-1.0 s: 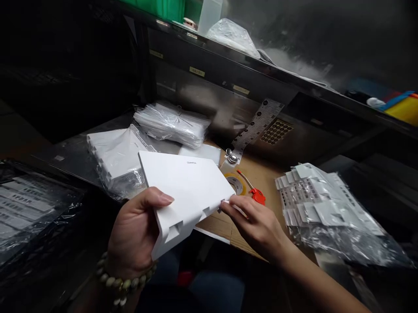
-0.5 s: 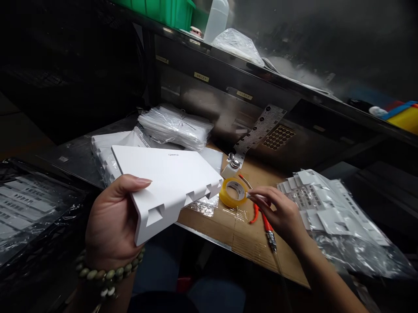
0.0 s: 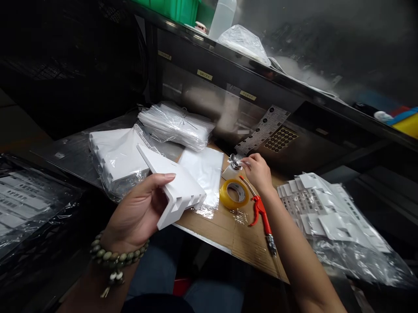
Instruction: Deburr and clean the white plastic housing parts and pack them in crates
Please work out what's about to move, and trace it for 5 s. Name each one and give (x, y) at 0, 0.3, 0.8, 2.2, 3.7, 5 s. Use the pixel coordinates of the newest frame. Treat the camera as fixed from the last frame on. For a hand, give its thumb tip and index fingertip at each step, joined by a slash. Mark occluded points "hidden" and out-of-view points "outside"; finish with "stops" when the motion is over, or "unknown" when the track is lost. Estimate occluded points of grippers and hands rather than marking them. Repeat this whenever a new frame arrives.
small white wiping cloth: (240, 163) (236, 162) (238, 163) hidden hidden (248, 201)
right hand: (243, 164)/(240, 163) (240, 163)/(237, 165) (239, 166)/(236, 165) (205, 208)/(199, 204) (208, 206)/(200, 202) (246, 200)/(249, 196)

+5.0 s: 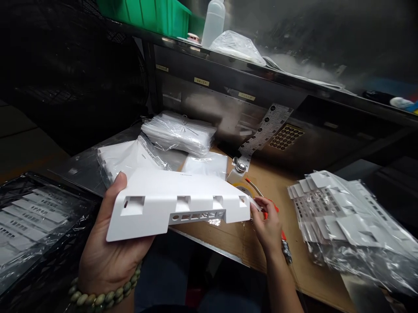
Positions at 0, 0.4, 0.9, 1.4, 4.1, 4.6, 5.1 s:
white plastic housing: (178, 202) (181, 202) (179, 201) (182, 189) hidden hidden (199, 127)
small white wiping cloth: (255, 205) (251, 204) (247, 200) (253, 199) hidden hidden hidden
left hand: (119, 179)/(146, 172) (124, 183)/(142, 173) (139, 190)/(149, 172) (136, 198)/(144, 163) unknown

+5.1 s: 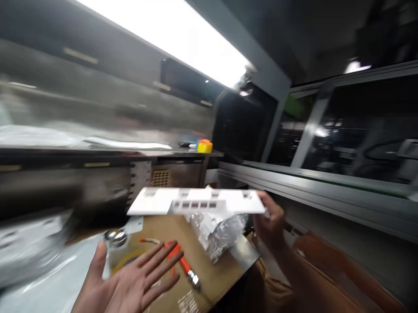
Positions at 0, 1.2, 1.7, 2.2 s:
white plastic housing: (197, 202) outside outside hidden
small white wiping cloth: hidden (183, 305) outside (137, 294)
left hand: (100, 248)/(152, 245) outside outside unknown
right hand: (251, 201)/(245, 198) (178, 307)/(174, 306) (181, 307)/(179, 306) (140, 301)/(138, 288)

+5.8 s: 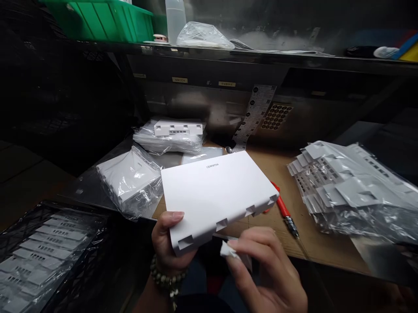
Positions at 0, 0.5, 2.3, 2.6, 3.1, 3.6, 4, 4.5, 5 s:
white plastic housing: (217, 197) hidden (219, 197) (221, 197) (216, 208) (224, 211) (216, 207) (226, 209) (243, 211)
small white wiping cloth: (228, 250) (215, 233) (277, 261) (293, 215) (295, 214) (297, 213) (299, 212) (294, 208) (327, 235)
right hand: (238, 255)/(234, 248) (221, 239)/(215, 233) (283, 265)/(272, 250) (296, 209)/(292, 211) (272, 207)/(261, 202) (279, 210)/(267, 204) (300, 211)/(297, 208) (302, 201)/(284, 205) (339, 227)/(319, 215)

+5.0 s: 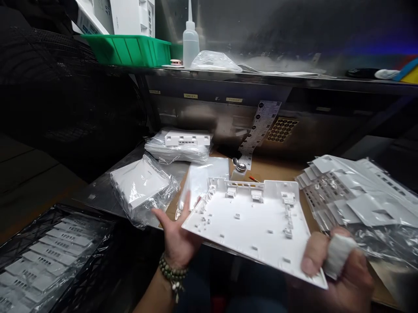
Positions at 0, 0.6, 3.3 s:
white plastic housing: (251, 224) (228, 210) (210, 236)
small white wiping cloth: (338, 255) (228, 247) (274, 201)
left hand: (161, 206)/(197, 188) (210, 212)/(207, 185) (181, 241)/(180, 207)
right hand: (351, 246)/(329, 233) (240, 251)/(236, 242) (282, 205)/(281, 199)

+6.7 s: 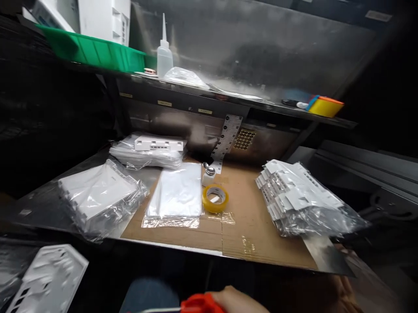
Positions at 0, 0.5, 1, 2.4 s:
white plastic housing: (100, 297) (148, 273) (221, 239) (173, 261)
red air blow gun: (199, 304) (253, 207) stops
right hand: outside (250, 205)/(255, 206) (254, 239)/(243, 233) (214, 235)/(201, 236)

